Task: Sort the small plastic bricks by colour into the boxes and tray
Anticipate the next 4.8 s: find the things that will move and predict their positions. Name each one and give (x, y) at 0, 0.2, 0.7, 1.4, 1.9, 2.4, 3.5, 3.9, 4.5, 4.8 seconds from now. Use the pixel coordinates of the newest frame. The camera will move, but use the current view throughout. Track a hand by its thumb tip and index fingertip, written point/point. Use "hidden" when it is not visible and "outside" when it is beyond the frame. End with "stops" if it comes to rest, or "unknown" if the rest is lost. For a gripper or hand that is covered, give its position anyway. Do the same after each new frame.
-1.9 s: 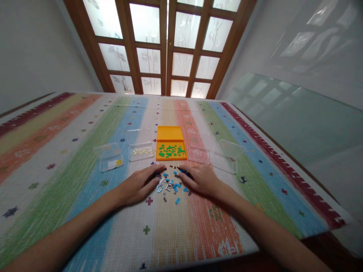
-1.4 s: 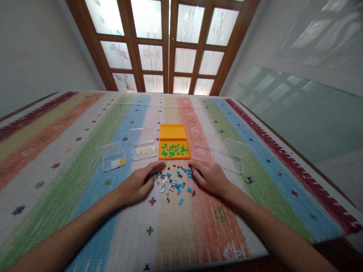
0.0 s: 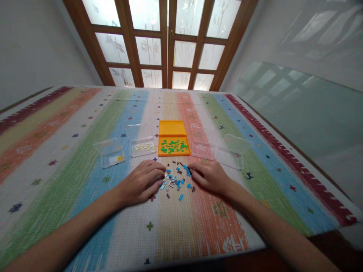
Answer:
clear plastic box with hinged lid: (202, 147) (202, 147) (202, 147) (202, 147) (202, 147) (202, 145) (131, 145) (135, 144) (145, 153) (155, 158)
left hand: (160, 181)/(168, 179) (161, 182)/(169, 180) (159, 180)/(167, 171) (159, 183)/(169, 170) (159, 180)/(168, 171) (156, 171)/(160, 159) (141, 154)/(124, 132) (143, 157)/(129, 134) (150, 165)/(142, 143) (157, 174)/(152, 149)
right hand: (192, 170)/(188, 171) (191, 173)/(186, 173) (197, 170)/(193, 171) (195, 176)/(194, 176) (204, 159)/(200, 156) (206, 151)/(202, 152) (163, 171)/(163, 174) (160, 169)/(160, 170) (164, 165)/(163, 167) (166, 157)/(164, 159)

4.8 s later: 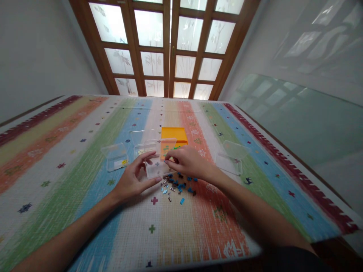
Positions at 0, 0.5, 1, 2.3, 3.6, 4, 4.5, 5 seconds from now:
clear plastic box with hinged lid: (158, 162) (157, 158) (152, 156) (153, 155) (160, 163) (160, 162) (160, 164) (157, 161)
left hand: (160, 177)/(155, 153) (158, 175)/(153, 152) (154, 169)/(149, 151) (155, 170)/(150, 151) (161, 178)/(158, 157) (162, 179)/(158, 158) (162, 179)/(159, 158) (159, 174)/(153, 153)
right hand: (168, 161)/(166, 163) (173, 159)/(170, 161) (175, 176)/(169, 178) (170, 165)/(169, 164) (165, 168)/(164, 168) (163, 168)/(162, 171) (164, 168)/(160, 172) (171, 162)/(166, 163)

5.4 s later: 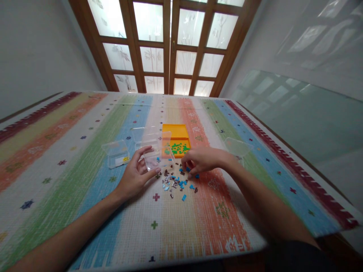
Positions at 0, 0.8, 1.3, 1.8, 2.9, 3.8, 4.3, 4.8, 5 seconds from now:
clear plastic box with hinged lid: (158, 154) (159, 156) (159, 155) (160, 156) (165, 162) (162, 158) (157, 154) stops
small blue brick: (158, 160) (159, 160) (159, 160) (159, 161) (165, 165) (160, 161) stops
small blue brick: hidden hidden hidden hidden (172, 161) (167, 156) (163, 152) stops
left hand: (159, 169)/(152, 149) (160, 170)/(153, 150) (160, 169)/(153, 150) (160, 169)/(154, 150) (166, 178)/(161, 156) (163, 174)/(157, 152) (160, 168)/(152, 149) stops
right hand: (191, 173)/(188, 172) (194, 171)/(188, 171) (194, 171)/(189, 173) (189, 178)/(187, 173) (175, 165)/(172, 161) (175, 158)/(174, 159) (184, 170)/(182, 172) (185, 173)/(183, 174) (184, 168)/(184, 169)

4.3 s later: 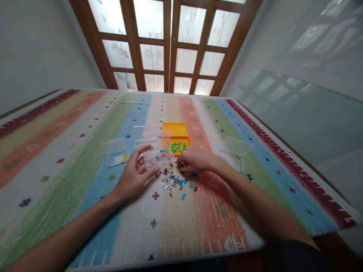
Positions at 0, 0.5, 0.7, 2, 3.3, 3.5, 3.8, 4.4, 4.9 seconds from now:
right hand: (183, 169)/(181, 171) (184, 172)/(183, 173) (184, 167)/(183, 168) (169, 161)/(168, 162) (186, 158)/(186, 160) (196, 176)/(196, 173) (199, 178)/(196, 176) (194, 170)/(187, 170) (193, 170)/(187, 172)

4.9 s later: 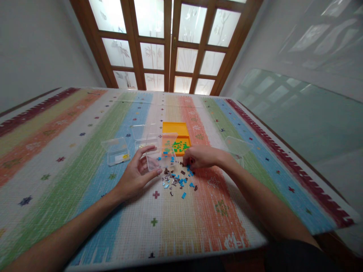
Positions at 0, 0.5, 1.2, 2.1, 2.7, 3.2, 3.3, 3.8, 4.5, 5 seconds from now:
clear plastic box with hinged lid: (162, 155) (162, 155) (161, 155) (167, 165) (168, 166) (165, 158) (163, 156) (162, 157) (166, 159) (166, 159)
left hand: (161, 169)/(155, 149) (161, 170)/(156, 149) (161, 170)/(156, 150) (168, 180)/(165, 157) (169, 181)/(165, 158) (166, 173)/(158, 151) (164, 170)/(156, 150) (163, 171)/(157, 151) (166, 175)/(161, 153) (166, 175)/(160, 153)
right hand: (193, 169)/(187, 171) (193, 168)/(189, 170) (191, 169)/(189, 170) (170, 173)/(167, 173) (167, 173)/(161, 176) (193, 162)/(190, 165) (194, 167)/(191, 168) (192, 169)/(186, 171) (180, 164)/(177, 165) (182, 160)/(178, 163)

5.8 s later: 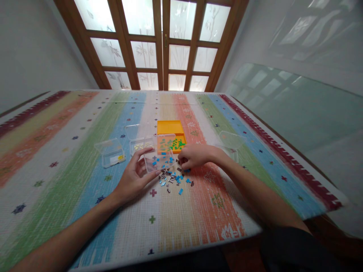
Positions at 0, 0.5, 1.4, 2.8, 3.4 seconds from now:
right hand: (184, 168)/(186, 169) (174, 164)/(175, 165) (165, 164)/(164, 166) (166, 162)/(161, 163) (190, 172)/(188, 171)

